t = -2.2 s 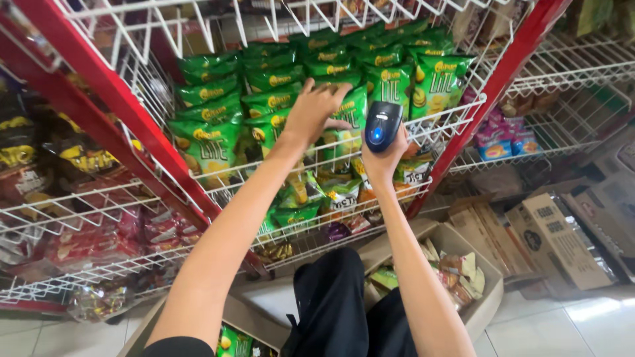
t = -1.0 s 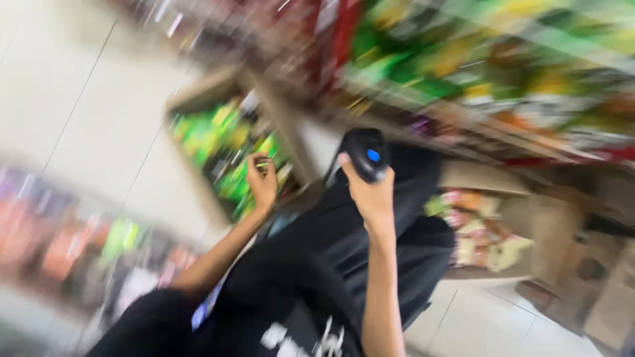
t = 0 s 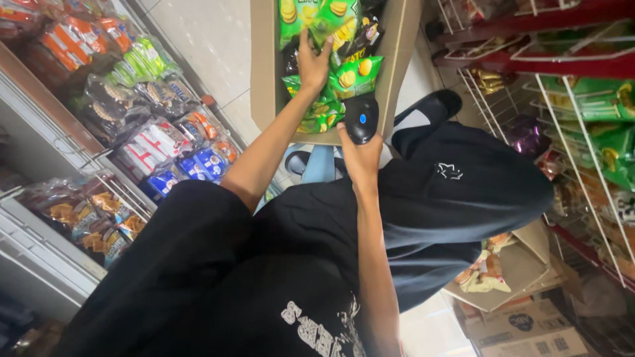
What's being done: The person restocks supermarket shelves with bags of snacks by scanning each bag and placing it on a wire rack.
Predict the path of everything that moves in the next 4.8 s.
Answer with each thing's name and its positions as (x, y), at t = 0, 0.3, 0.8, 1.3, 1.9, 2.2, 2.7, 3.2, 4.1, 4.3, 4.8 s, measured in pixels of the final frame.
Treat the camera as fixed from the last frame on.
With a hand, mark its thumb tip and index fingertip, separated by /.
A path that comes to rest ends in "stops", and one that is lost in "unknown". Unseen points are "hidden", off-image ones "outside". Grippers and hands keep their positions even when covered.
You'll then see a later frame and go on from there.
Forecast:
black handheld barcode scanner: (361, 118) (410, 127) (441, 141) (408, 130) (494, 198) (568, 331) outside outside outside outside (544, 234)
green Chitato Lite chip bag: (335, 22) (383, 62) (410, 120) (374, 54) (455, 113) (544, 305) outside outside outside outside hidden
left hand: (335, 38)/(309, 24) (338, 89)/(348, 65) (391, 148)/(383, 76) (381, 66)/(367, 47) (423, 121)/(424, 107) (523, 294)/(534, 281) outside outside outside outside (472, 179)/(470, 159)
right hand: (340, 124)/(346, 123) (380, 118)/(384, 113) (402, 134)/(434, 120) (393, 130)/(393, 137) (464, 183)/(476, 173) (546, 311)/(559, 284) outside outside outside outside (528, 231)/(520, 237)

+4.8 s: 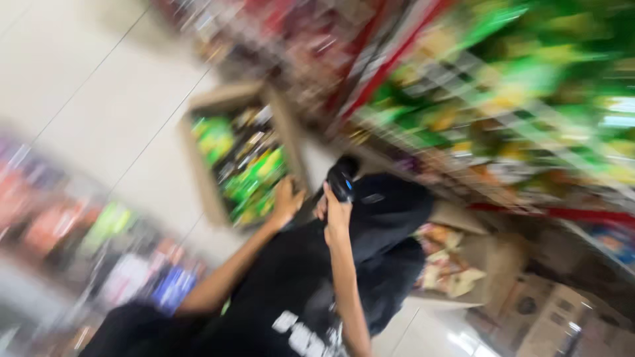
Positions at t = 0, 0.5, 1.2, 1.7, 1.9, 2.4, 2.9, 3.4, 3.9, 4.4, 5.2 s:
black handheld barcode scanner: (340, 184) (245, 203) (234, 197) (249, 173) (262, 175) (353, 177) (439, 294) (381, 294) (420, 310) (484, 270) (554, 165)
green Chitato Lite chip bag: (213, 139) (153, 156) (158, 144) (192, 147) (217, 150) (299, 175) (405, 217) (409, 214) (413, 235) (565, 232) outside
left hand: (307, 187)/(299, 177) (181, 184)/(166, 154) (152, 162)/(164, 161) (179, 172)/(195, 172) (199, 174)/(214, 179) (259, 178)/(284, 150) (384, 228)/(387, 198) (397, 220)/(396, 191) (387, 242)/(397, 210) (500, 256)/(510, 205) outside
right hand: (331, 188)/(332, 195) (234, 210)/(243, 218) (222, 206)/(227, 211) (241, 167)/(239, 179) (256, 166)/(250, 174) (324, 178)/(333, 169) (411, 280)/(417, 282) (367, 285)/(367, 294) (390, 289)/(398, 288) (468, 248)/(506, 283) (546, 163)/(574, 152)

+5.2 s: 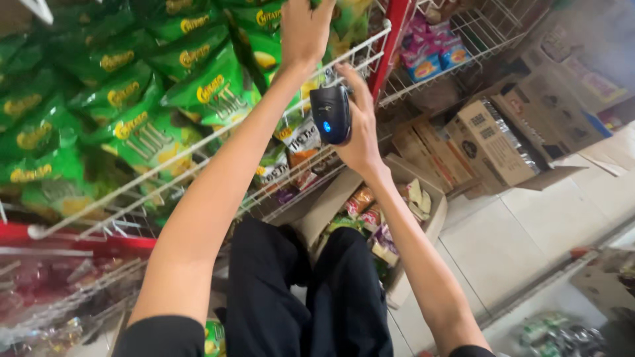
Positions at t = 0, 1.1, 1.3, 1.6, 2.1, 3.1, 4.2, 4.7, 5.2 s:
black handheld barcode scanner: (331, 114) (332, 125) (330, 129) (331, 123) (309, 146) outside (203, 350) (289, 258) (279, 240)
green Chitato Lite chip bag: (342, 24) (367, 39) (368, 44) (375, 36) hidden hidden hidden hidden hidden
green Chitato Lite chip bag: outside outside outside outside outside outside outside (217, 253) (228, 240)
left hand: outside (359, 47)/(359, 13) (365, 51)/(361, 27) (334, 14)/outside (187, 314)/(180, 308) outside outside (231, 274)/(222, 256) (229, 254)/(227, 244)
right hand: (326, 118)/(323, 91) (317, 127)/(326, 104) (314, 128)/(323, 107) (320, 110)/(331, 100) (300, 158)/(320, 123) outside outside (261, 278)/(277, 269) (264, 260)/(276, 259)

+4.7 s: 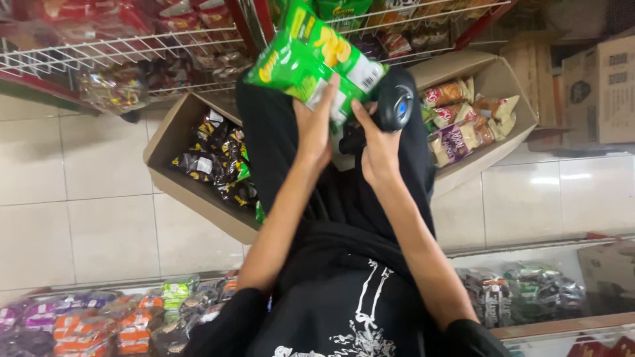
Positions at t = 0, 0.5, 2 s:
black handheld barcode scanner: (395, 100) (371, 90) (372, 113)
green Chitato Lite chip bag: (316, 61) (310, 67) (336, 103)
left hand: (339, 80)/(325, 64) (315, 77)/(309, 71) (330, 99)/(329, 94)
right hand: (354, 107)/(374, 107) (346, 101)/(357, 107) (343, 133)/(355, 114)

